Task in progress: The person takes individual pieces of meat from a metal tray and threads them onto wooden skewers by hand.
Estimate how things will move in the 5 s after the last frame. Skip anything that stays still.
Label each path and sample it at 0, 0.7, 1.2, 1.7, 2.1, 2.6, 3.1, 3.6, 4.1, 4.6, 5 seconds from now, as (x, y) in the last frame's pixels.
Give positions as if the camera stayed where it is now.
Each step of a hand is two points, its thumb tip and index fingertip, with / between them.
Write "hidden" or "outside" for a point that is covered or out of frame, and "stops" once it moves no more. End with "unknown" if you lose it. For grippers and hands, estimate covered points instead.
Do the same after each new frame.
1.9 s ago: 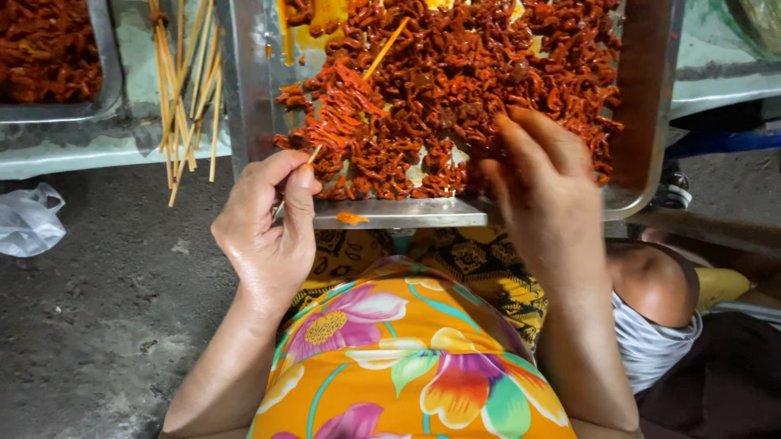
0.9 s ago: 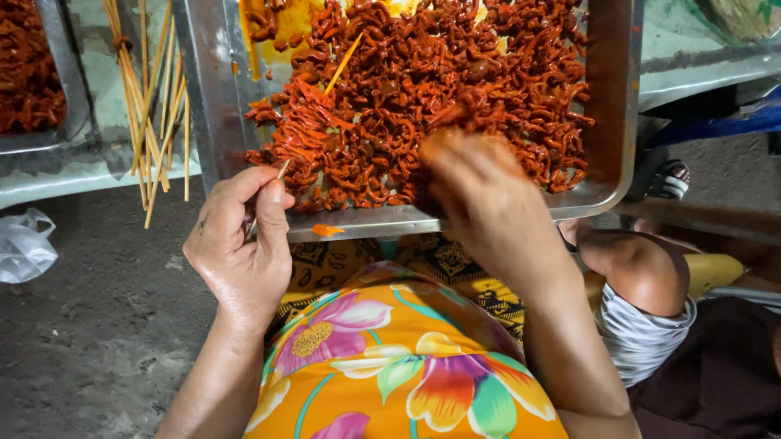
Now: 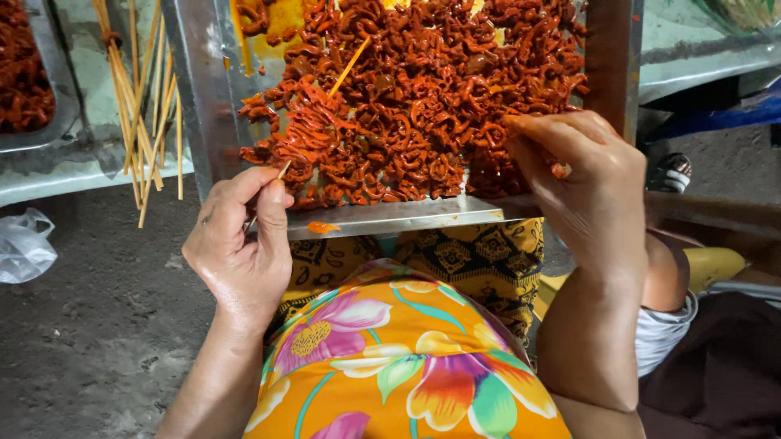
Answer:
wooden skewer with red meat: (311, 126) (321, 129) (323, 129) (326, 134) (326, 135) (323, 136) (333, 142) (375, 153) (396, 171) stops
left hand: (277, 180)/(271, 172) (282, 183)/(275, 175) (285, 186)/(275, 176) (285, 187)/(278, 180) (285, 188)/(278, 181) (284, 187)/(277, 179) (293, 190)/(286, 183) (325, 197)/(321, 188) (340, 205)/(335, 199) stops
right hand: (513, 137)/(521, 127) (491, 139)/(500, 126) (503, 142)/(509, 125) (522, 97)/(521, 85) (526, 104)/(533, 95) (541, 140)/(542, 117) (473, 119)/(495, 110) (493, 126)/(492, 114) (497, 128)/(503, 110) (507, 119)/(502, 107) (501, 130)/(501, 110)

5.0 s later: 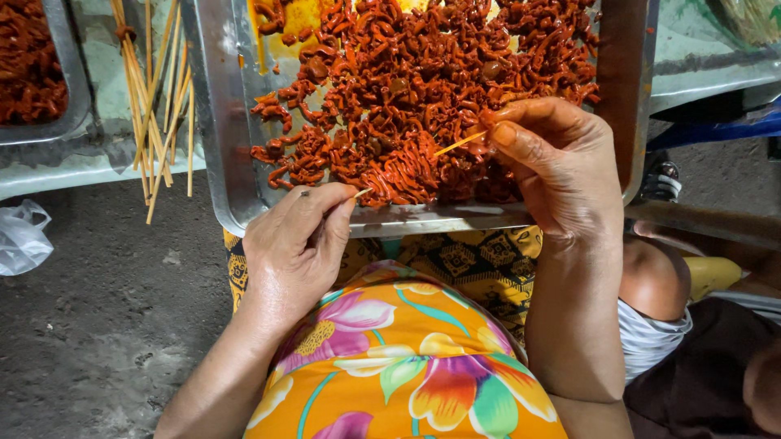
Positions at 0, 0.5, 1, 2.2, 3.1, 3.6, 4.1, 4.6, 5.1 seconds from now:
wooden skewer with red meat: (405, 169) (413, 165) (384, 136) (384, 140) (413, 170) stops
red marinated meat piece: (481, 135) (439, 145) hidden hidden hidden hidden hidden hidden hidden
red marinated meat piece: hidden hidden hidden (477, 168) (486, 144) (484, 146) (484, 145) (484, 137) (479, 134)
left hand: (352, 200)/(347, 192) (367, 208)/(363, 197) (333, 178)/(330, 171) (333, 181)/(327, 174) (356, 200)/(351, 194) (358, 199)/(353, 190) (357, 205)/(356, 188) (358, 202)/(353, 191) (354, 201)/(349, 192)
right hand: (511, 133)/(511, 114) (455, 152)/(457, 134) (531, 141)/(539, 125) (491, 185)/(487, 161) (517, 141)/(512, 122) (518, 133)/(510, 119) (512, 139)/(511, 122) (501, 152)/(504, 126) (501, 136)/(496, 114)

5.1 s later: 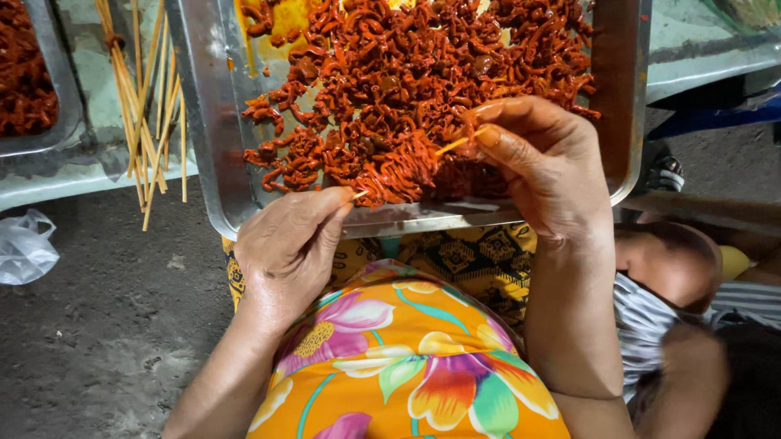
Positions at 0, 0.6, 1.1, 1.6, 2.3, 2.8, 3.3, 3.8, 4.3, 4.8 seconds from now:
wooden skewer with red meat: (404, 171) (402, 165) (406, 161) (409, 149) (378, 138) (360, 127) (358, 135) (357, 126) stops
red marinated meat piece: (470, 132) (473, 132) (466, 118) (452, 139) hidden hidden hidden hidden hidden hidden
left hand: (346, 204)/(341, 196) (346, 200)/(340, 189) (349, 215)/(350, 193) (356, 199)/(351, 188) (324, 182)/(319, 176) (317, 181)/(309, 171) (314, 185)/(307, 175) (313, 184)/(304, 174) stops
right hand: (492, 133)/(487, 111) (503, 126)/(507, 116) (485, 132)/(496, 117) (497, 141)/(478, 119) (537, 153)/(548, 129) (453, 179)/(455, 161) (486, 164)/(480, 147) (413, 187)/(416, 154) (456, 155)/(425, 129) (413, 174)/(415, 155)

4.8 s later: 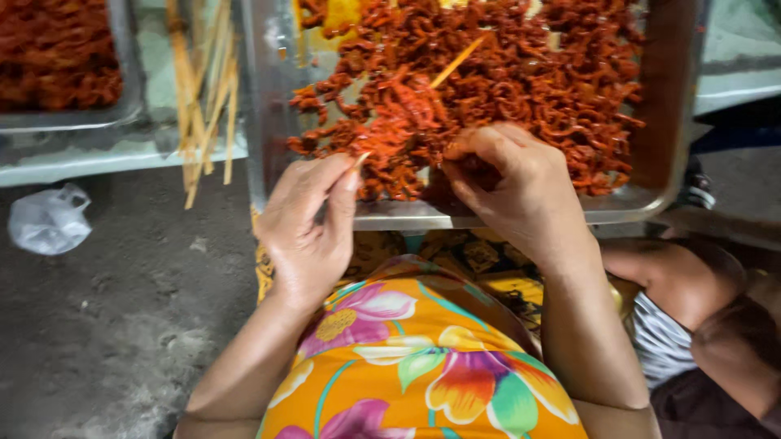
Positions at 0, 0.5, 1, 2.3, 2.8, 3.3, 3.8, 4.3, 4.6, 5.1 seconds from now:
wooden skewer with red meat: (402, 117) (395, 126) (397, 132) (405, 129) (407, 130) (405, 133) (407, 133) (414, 138) (431, 157) (416, 138)
left hand: (350, 172)/(345, 161) (351, 176)/(346, 164) (352, 179)/(347, 166) (355, 177)/(351, 164) (355, 178)/(353, 166) (357, 177)/(355, 165) (357, 178)/(355, 166) (358, 182)/(356, 172) (371, 192)/(369, 181) (363, 180)/(361, 170)
right hand: (450, 170)/(454, 152) (500, 166)/(516, 118) (586, 145)/(612, 99) (546, 163)/(553, 151) (524, 155)/(533, 140) (574, 153)/(581, 140) (520, 179)/(541, 136) (545, 129)/(548, 113) (545, 133)/(548, 117) (580, 135)/(606, 99)

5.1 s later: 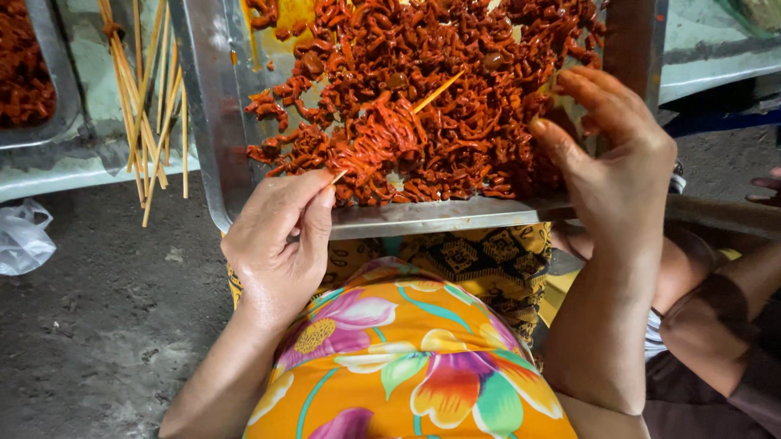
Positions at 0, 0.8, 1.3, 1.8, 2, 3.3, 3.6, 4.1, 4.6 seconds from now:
wooden skewer with red meat: (379, 141) (382, 143) (414, 170) (410, 164) (410, 163) (358, 131) stops
red marinated meat piece: hidden (503, 158) (485, 131) (479, 132) (474, 134) hidden hidden hidden hidden
left hand: (327, 188)/(324, 178) (327, 188)/(323, 179) (355, 201)/(349, 193) (350, 197)/(347, 189) (352, 199)/(349, 189) (309, 187)/(302, 175) stops
right hand: (549, 129)/(572, 91) (515, 160)/(523, 144) (518, 121)/(509, 107) (512, 127)/(514, 107) (504, 132)/(503, 112) (502, 154)/(507, 135) (508, 167)/(510, 148) (470, 143)/(481, 126) (544, 151)/(547, 134)

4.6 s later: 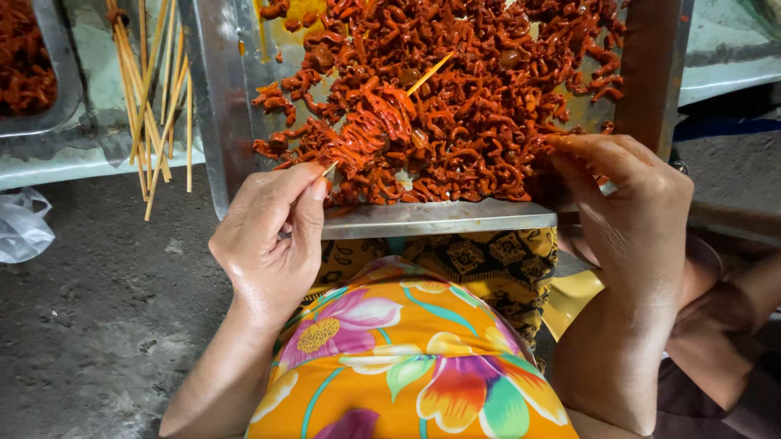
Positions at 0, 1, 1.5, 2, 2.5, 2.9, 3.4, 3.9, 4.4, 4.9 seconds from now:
wooden skewer with red meat: (372, 127) (384, 138) (427, 171) (431, 167) (430, 172) (442, 172) (388, 129) (388, 133) (436, 177) (441, 177)
red marinated meat piece: hidden (503, 125) (507, 135) (508, 138) (506, 143) (478, 148) hidden hidden hidden hidden
red marinated meat piece: hidden hidden hidden hidden hidden hidden hidden (539, 168) (529, 150) (522, 147)
left hand: (319, 178)/(312, 168) (328, 181)/(324, 171) (361, 203)/(356, 195) (363, 201)/(361, 191) (366, 202)/(364, 188) (374, 218)/(382, 201) (330, 177)/(323, 168) (332, 179)/(326, 169) (370, 209)/(368, 202) (375, 208)/(371, 198)
right hand: (561, 157)/(566, 139) (507, 133)/(520, 113) (530, 127)/(535, 109) (544, 126)/(535, 115) (537, 140)/(530, 129) (505, 151)/(503, 148) (559, 173)/(564, 150) (553, 161)/(557, 150) (561, 148)/(561, 130) (554, 147)/(558, 127)

